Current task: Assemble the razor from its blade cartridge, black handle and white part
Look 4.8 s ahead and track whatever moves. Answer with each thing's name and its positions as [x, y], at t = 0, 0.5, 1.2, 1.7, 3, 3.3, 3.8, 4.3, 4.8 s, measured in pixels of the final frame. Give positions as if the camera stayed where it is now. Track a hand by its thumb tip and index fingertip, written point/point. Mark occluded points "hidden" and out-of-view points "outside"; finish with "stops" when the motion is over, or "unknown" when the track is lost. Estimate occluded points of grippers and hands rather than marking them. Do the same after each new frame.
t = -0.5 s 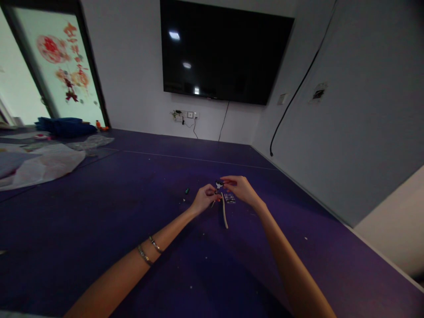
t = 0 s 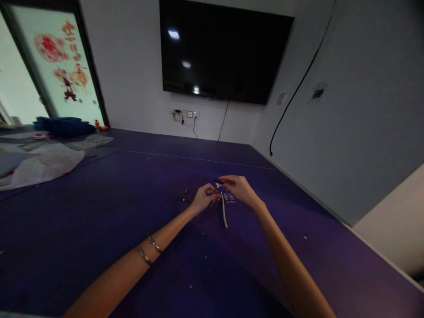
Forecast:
black razor handle: [215, 194] [215, 195] [215, 196] [214, 195] [212, 204] [212, 208] stops
small dark blade cartridge: [187, 190] [187, 190] [187, 190] [187, 190] hidden hidden [187, 191] [201, 192] [214, 194]
left hand: [223, 196]/[215, 193] [223, 195]/[216, 193] [223, 196]/[216, 193] [221, 193]/[214, 190] [190, 188]/[188, 186] [188, 192]/[185, 188] [186, 192]/[186, 193] [198, 192]/[199, 194] [209, 195]/[209, 199]
right hand: [226, 184]/[217, 179] [227, 185]/[217, 179] [227, 185]/[217, 177] [226, 185]/[218, 174] [210, 204]/[215, 205] [211, 207]/[215, 205] [218, 198]/[221, 200] [217, 192]/[214, 190] [219, 194]/[218, 194]

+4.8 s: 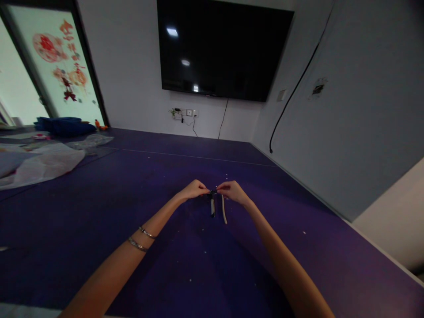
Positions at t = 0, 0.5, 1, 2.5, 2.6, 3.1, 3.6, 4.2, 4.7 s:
black razor handle: [213, 205] [213, 205] [213, 205] [213, 191] [216, 191] [267, 201] [274, 207] stops
curved white razor part: [223, 208] [223, 208] [223, 208] [223, 208] [223, 208] [223, 204] [224, 201] [248, 191] [288, 204]
small dark blade cartridge: [213, 191] [229, 192] [228, 193] hidden hidden hidden hidden hidden hidden
left hand: [209, 192]/[209, 196] [209, 193]/[208, 195] [208, 194]/[208, 197] [216, 198]/[212, 201] [219, 197]/[214, 201] [228, 211]/[221, 211] [222, 205]/[219, 206] [247, 204]/[241, 204] [233, 200]/[233, 193]
right hand: [219, 191]/[217, 191] [233, 192]/[232, 192] [232, 192]/[230, 192] [213, 191]/[214, 190] [216, 191]/[217, 190] [265, 198]/[264, 200] [275, 205]/[275, 207] [244, 194]/[244, 192] [286, 203]/[283, 204]

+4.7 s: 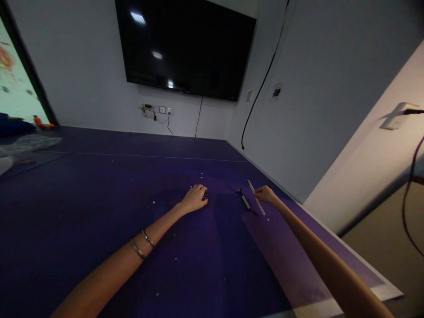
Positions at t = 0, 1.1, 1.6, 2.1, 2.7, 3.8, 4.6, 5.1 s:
curved white razor part: [256, 197] hidden [246, 205] stops
bunch of spare blade cartridges: [205, 196] [221, 203] [258, 192] [259, 198] hidden [257, 199] stops
left hand: [207, 200]/[208, 193] [223, 209]/[226, 193] [206, 201]/[207, 192] [197, 200]/[198, 194] [170, 195]/[174, 191] unknown
right hand: [254, 196]/[252, 197] [226, 212]/[221, 196] [262, 196]/[254, 188] [266, 200]/[258, 195] [230, 193]/[227, 183] [210, 202]/[210, 196] [210, 202]/[209, 196] [245, 197]/[245, 198]

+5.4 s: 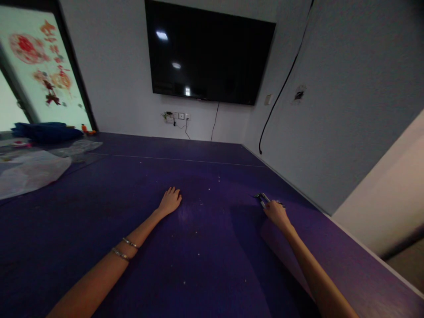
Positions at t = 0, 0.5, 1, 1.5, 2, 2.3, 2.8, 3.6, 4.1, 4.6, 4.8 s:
black razor handle: [263, 204] [261, 204] [222, 193] [209, 198] [199, 199] stops
curved white razor part: [266, 198] [266, 198] [266, 198] [266, 198] [266, 198] [273, 210] [250, 204] [210, 202] stops
bunch of spare blade cartridges: [278, 205] [278, 205] [278, 205] [278, 205] [278, 205] [278, 205] [278, 205] [278, 205] [277, 204] [269, 203] [245, 198]
left hand: [180, 195]/[179, 191] [184, 189]/[183, 189] [221, 193]/[221, 200] [211, 195]/[209, 202] [201, 198]/[198, 199] [204, 201]/[198, 201] [202, 203]/[198, 206] [202, 199]/[198, 203] [190, 190]/[189, 195] [189, 192]/[190, 192] [189, 194]/[189, 190]
right hand: [267, 209]/[265, 211] [264, 207]/[262, 208] [229, 200]/[224, 199] [214, 207]/[212, 205] [276, 208]/[277, 208] [277, 214]/[284, 219] [250, 209]/[254, 215] [219, 200]/[222, 202] [281, 208]/[272, 200] [272, 205]/[266, 200] [248, 202]/[241, 195]

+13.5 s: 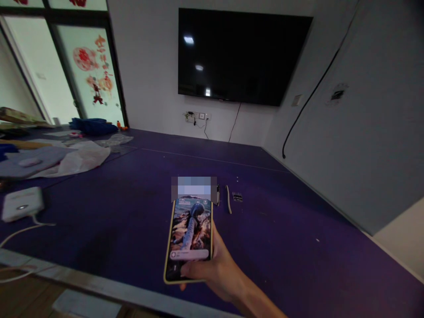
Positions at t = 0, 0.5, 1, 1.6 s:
smartphone in yellow case: [190, 232] [202, 242] [200, 264] [199, 286]
right hand: [183, 277]/[189, 221] [196, 293]/[201, 223] [197, 291]/[201, 235] [213, 314]/[205, 254]

